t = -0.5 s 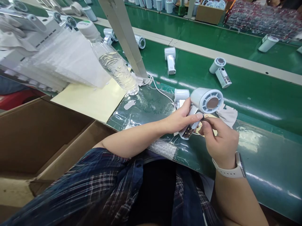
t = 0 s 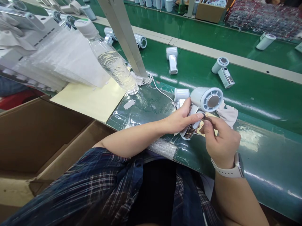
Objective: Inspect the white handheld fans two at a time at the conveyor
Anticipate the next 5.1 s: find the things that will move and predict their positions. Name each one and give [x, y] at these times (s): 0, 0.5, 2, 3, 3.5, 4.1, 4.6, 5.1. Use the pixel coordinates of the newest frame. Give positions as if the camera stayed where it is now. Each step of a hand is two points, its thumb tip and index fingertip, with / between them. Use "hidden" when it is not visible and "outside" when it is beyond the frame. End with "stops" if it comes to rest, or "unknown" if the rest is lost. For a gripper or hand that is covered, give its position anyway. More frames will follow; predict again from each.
white handheld fan: [201, 108] [200, 108] [195, 110] [185, 106] [273, 185] [238, 171] [260, 207] [258, 167]
flat metal blade tool: [207, 119] [207, 118] [214, 123] [145, 92] stops
left hand: [207, 114]/[203, 104] [206, 115]/[202, 101] [204, 129]/[202, 105] [190, 115]/[203, 109] [195, 106]/[204, 96] [194, 114]/[201, 109] stops
right hand: [206, 121]/[200, 122] [207, 119]/[202, 120] [223, 110]/[218, 112] [194, 99]/[195, 97] [219, 154]/[227, 139] [253, 160]/[220, 144] [211, 158]/[218, 150] unknown

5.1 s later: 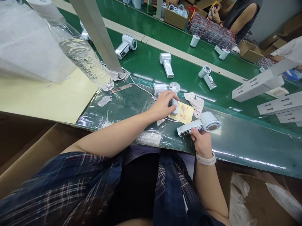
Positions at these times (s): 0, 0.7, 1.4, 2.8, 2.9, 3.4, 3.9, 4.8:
white handheld fan: [213, 129] [215, 122] [271, 132] [271, 132] [271, 132] hidden hidden hidden
white handheld fan: [207, 77] [207, 77] [207, 71] [152, 76] [150, 75] [148, 75] [144, 74] [148, 72]
white handheld fan: [166, 64] [166, 64] [166, 64] [170, 79] [169, 77] [167, 77] [165, 76] [165, 75]
white charging cable: [141, 87] [141, 87] [141, 87] [153, 122] [150, 123] [149, 119] [149, 120] [155, 115]
left hand: [173, 106]/[177, 102] [177, 114]/[180, 109] [176, 110]/[175, 104] [148, 68]/[167, 82] [146, 68]/[164, 83] [145, 71]/[162, 88] [134, 66]/[161, 83] [147, 70]/[164, 84]

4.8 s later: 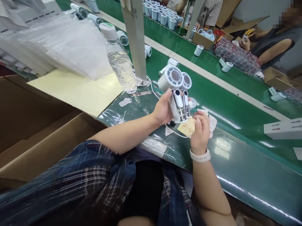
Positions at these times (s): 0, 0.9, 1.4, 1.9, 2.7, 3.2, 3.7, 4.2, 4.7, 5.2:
white handheld fan: [173, 90] [190, 105] [192, 106] [190, 105] [190, 105] [187, 110] [190, 115] [190, 112] [190, 113] [189, 109]
white handheld fan: [185, 91] [206, 113] [210, 113] [209, 114] [209, 115] [220, 120] [207, 117] [207, 118] [210, 122] [209, 121]
white charging cable: [166, 126] [166, 110] stops
left hand: [172, 87]/[183, 100] [195, 123]/[191, 109] [196, 124]/[192, 112] [193, 117]/[187, 110] [192, 117]/[190, 107] [195, 126]/[192, 116] [195, 126]/[189, 115] [190, 109]/[187, 107] [193, 115]/[192, 113] [188, 111]/[191, 104]
right hand: [197, 120]/[191, 116] [197, 122]/[198, 116] [200, 122]/[201, 116] [202, 121]/[200, 117] [202, 120]/[198, 116] [208, 119]/[210, 118] [197, 117]/[198, 116] [211, 126]/[199, 119] [218, 120]/[202, 114] [217, 122]/[205, 119]

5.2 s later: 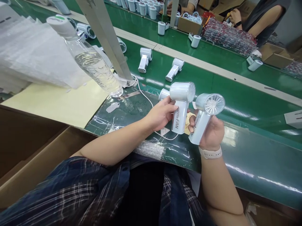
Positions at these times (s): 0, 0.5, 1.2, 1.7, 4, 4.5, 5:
white handheld fan: [181, 104] [187, 104] [187, 106] [189, 122] [229, 130] [249, 136] [291, 150]
white handheld fan: [205, 114] [209, 111] [206, 112] [216, 125] [251, 139] hidden hidden
white handheld fan: hidden hidden hidden [184, 97] [184, 97] [184, 97] [169, 85]
white handheld fan: [175, 69] [175, 69] [175, 69] [175, 69] [175, 69] [175, 69] [166, 68]
left hand: [180, 107]/[182, 98] [184, 108]/[183, 98] [183, 106]/[183, 100] [190, 126]/[190, 111] [190, 130]/[194, 113] [179, 111]/[175, 106] [174, 87]/[173, 87]
right hand: [213, 114]/[199, 112] [210, 112]/[207, 105] [207, 113]/[204, 106] [196, 129]/[215, 112] [218, 142]/[245, 123] unknown

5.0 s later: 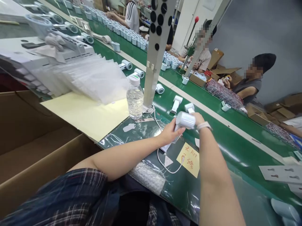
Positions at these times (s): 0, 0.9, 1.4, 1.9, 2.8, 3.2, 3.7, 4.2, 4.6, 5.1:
white handheld fan: [183, 124] [176, 124] [179, 127] [176, 126] [192, 131] [183, 122] [190, 130] [190, 133] [188, 131] [189, 134]
white handheld fan: [193, 122] [188, 132] [190, 135] [190, 136] [200, 151] [223, 155] [217, 153] [215, 152] [212, 153] [213, 154]
white charging cable: [159, 151] [152, 157] [156, 159] [159, 155] [165, 137] stops
left hand: [186, 127]/[183, 124] [172, 114]/[179, 128] [174, 121]/[180, 132] [171, 116]/[181, 130] [191, 147]/[192, 141] [184, 126]/[185, 124] [191, 147]/[188, 133] [191, 149]/[189, 137] [190, 143]/[187, 136] [191, 146]/[187, 138]

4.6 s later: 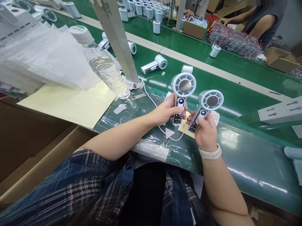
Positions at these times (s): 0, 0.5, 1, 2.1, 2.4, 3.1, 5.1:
white handheld fan: [182, 95] [184, 98] [183, 97] [185, 106] [184, 106] [191, 107] [171, 105]
white handheld fan: [206, 109] [207, 109] [205, 108] [206, 116] [209, 114] [210, 114] [231, 133]
left hand: [186, 109]/[183, 102] [189, 111]/[184, 104] [188, 110]/[183, 101] [189, 116]/[189, 106] [181, 110]/[185, 103] [190, 111]/[184, 104] [174, 98]/[166, 78]
right hand: [197, 116]/[197, 112] [197, 116]/[197, 112] [198, 115]/[196, 112] [211, 112]/[200, 116] [215, 113]/[206, 111] [210, 115]/[209, 107] [240, 135]/[248, 114]

